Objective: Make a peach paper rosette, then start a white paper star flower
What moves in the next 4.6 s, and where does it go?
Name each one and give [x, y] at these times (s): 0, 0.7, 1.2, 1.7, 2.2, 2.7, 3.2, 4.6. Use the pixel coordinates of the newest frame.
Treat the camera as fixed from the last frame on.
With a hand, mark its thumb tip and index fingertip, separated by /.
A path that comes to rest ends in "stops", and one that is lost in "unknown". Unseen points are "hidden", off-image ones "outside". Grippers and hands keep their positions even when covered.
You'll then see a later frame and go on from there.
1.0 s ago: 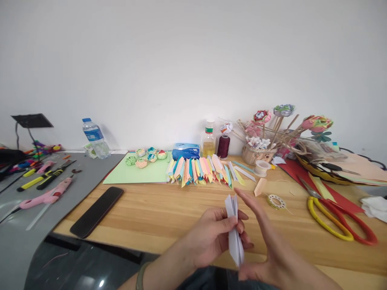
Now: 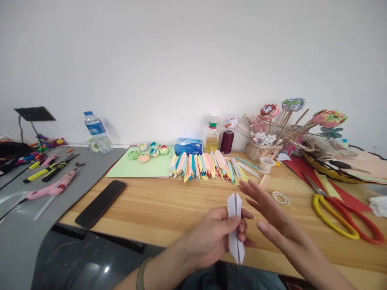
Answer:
bundle of folded paper strips: [236, 228] [230, 233] [228, 205] [224, 205] [223, 205] [221, 202] [232, 218] [236, 226]
left hand: [246, 217]/[251, 218] [238, 218]/[239, 231] [224, 210]/[232, 203] [220, 207]/[224, 209] [217, 206]/[222, 205] [216, 203]/[219, 195] [240, 220]/[250, 215] [249, 235]/[240, 247]
right hand: [256, 225]/[248, 185] [239, 219]/[234, 219] [237, 205]/[231, 208] [231, 205]/[225, 203] [234, 207]/[222, 200] [233, 206]/[229, 209] [237, 233]/[227, 228] [230, 218]/[228, 212]

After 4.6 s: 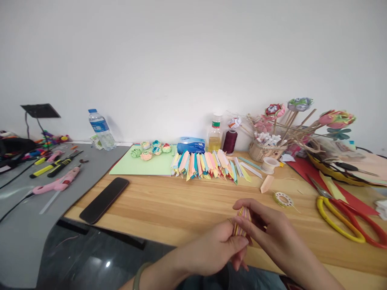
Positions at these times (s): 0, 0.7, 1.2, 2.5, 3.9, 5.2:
bundle of folded paper strips: [240, 226] [234, 231] [233, 215] [222, 199] [232, 209] [220, 195]
left hand: [254, 235]/[244, 246] [235, 215]/[248, 239] [233, 218]/[233, 229] [218, 199]/[223, 196] [243, 212]/[249, 210] [223, 185]/[232, 187]
right hand: [234, 218]/[232, 212] [234, 210]/[234, 217] [236, 216]/[231, 215] [232, 199]/[226, 200] [235, 219]/[232, 224] [235, 207]/[233, 190]

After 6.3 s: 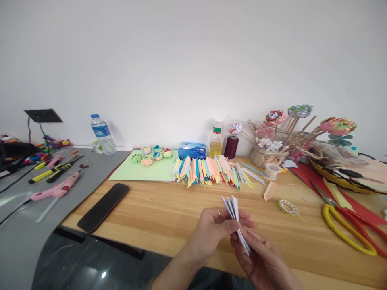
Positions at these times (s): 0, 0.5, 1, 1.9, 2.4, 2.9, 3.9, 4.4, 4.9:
bundle of folded paper strips: [236, 224] [232, 218] [237, 221] [242, 242] [249, 204] [255, 201] [244, 185] stops
left hand: [242, 221]/[248, 216] [237, 209]/[240, 215] [246, 212]/[251, 225] [254, 238]/[260, 255] [261, 208]/[249, 224] [263, 201]/[263, 224] [246, 184]/[245, 198] [247, 184]/[243, 201] [246, 184]/[239, 199]
right hand: [238, 227]/[234, 227] [251, 213]/[244, 199] [233, 205]/[227, 189] [245, 235]/[249, 226] [247, 209]/[252, 208] [257, 204]/[245, 197] [242, 180]/[243, 188] stops

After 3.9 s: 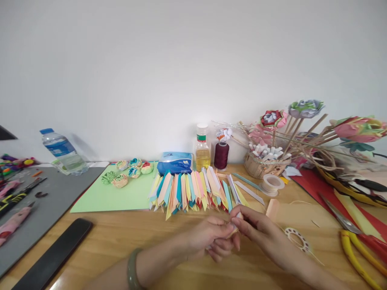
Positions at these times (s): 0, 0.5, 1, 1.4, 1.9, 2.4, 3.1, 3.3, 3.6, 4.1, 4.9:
bundle of folded paper strips: [234, 224] [234, 226] [232, 224] [225, 221] [231, 228] [226, 219] [220, 210] [218, 207] [217, 208] [219, 206] [224, 219]
piece of thin yellow string: [299, 201] [299, 201] [299, 201] [299, 202] [297, 203] [271, 193] [233, 215] [228, 224] [225, 222] [223, 233] [232, 235]
left hand: [236, 223]/[235, 246] [237, 224]/[233, 247] [236, 223]/[229, 241] [231, 219]/[228, 235] [237, 225]/[231, 242] [232, 219]/[227, 234] [226, 209]/[225, 221] [224, 206]/[221, 219] [222, 203]/[221, 217] [220, 207]/[225, 215] [224, 210]/[232, 231]
right hand: [230, 217]/[233, 228] [231, 219]/[232, 231] [230, 217]/[232, 226] [258, 198]/[254, 202] [276, 218]/[283, 229] [279, 186]/[272, 192] [233, 213]/[233, 215] [231, 231]/[232, 232] [224, 230]/[224, 218] [220, 228]/[226, 230] [228, 211]/[229, 213]

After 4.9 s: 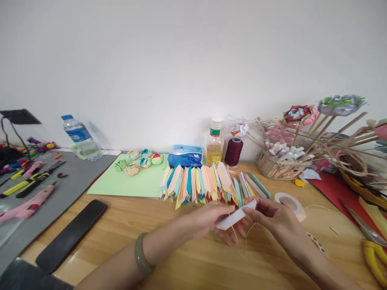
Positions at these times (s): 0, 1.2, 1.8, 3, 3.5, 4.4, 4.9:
bundle of folded paper strips: [236, 215] [228, 194] [237, 205] [240, 217] [246, 210] [259, 253] [241, 205]
piece of thin yellow string: [242, 231] [259, 220] [235, 211] [238, 218] [234, 210] [255, 239] [239, 212]
left hand: [237, 206]/[244, 227] [224, 195]/[231, 207] [233, 208]/[233, 222] [238, 204]/[251, 237] [243, 210]/[239, 218] [254, 251]/[244, 250] [237, 205]/[233, 213]
right hand: [242, 208]/[242, 210] [232, 254]/[232, 264] [235, 209]/[242, 223] [245, 215]/[240, 213] [242, 216]/[235, 207] [256, 221]/[269, 241] [250, 228]/[239, 228]

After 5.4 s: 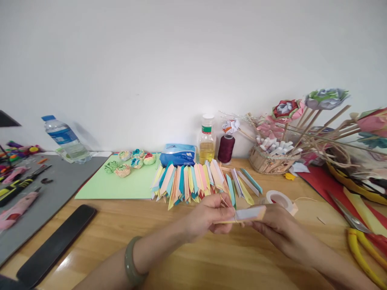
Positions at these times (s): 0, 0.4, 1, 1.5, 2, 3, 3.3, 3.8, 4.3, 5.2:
bundle of folded paper strips: [242, 216] [248, 236] [249, 224] [256, 242] [238, 219] [231, 204] [231, 208] [234, 213] [232, 211] [227, 207]
piece of thin yellow string: [235, 215] [241, 223] [236, 225] [249, 231] [238, 218] [234, 205] [235, 206] [237, 208] [235, 208] [232, 209]
left hand: [239, 209]/[226, 212] [239, 229]/[236, 235] [239, 224]/[237, 228] [240, 234]/[240, 245] [237, 222]/[239, 224] [231, 201]/[224, 204] [233, 202]/[228, 207] [236, 204]/[228, 209] [235, 204]/[226, 208] [227, 199]/[221, 203]
right hand: [246, 225]/[240, 233] [245, 211]/[249, 228] [243, 223]/[244, 228] [247, 209]/[258, 223] [247, 211]/[245, 222] [237, 205]/[236, 219] [238, 205]/[236, 217] [244, 211]/[239, 208] [244, 211]/[239, 209] [243, 217]/[237, 218]

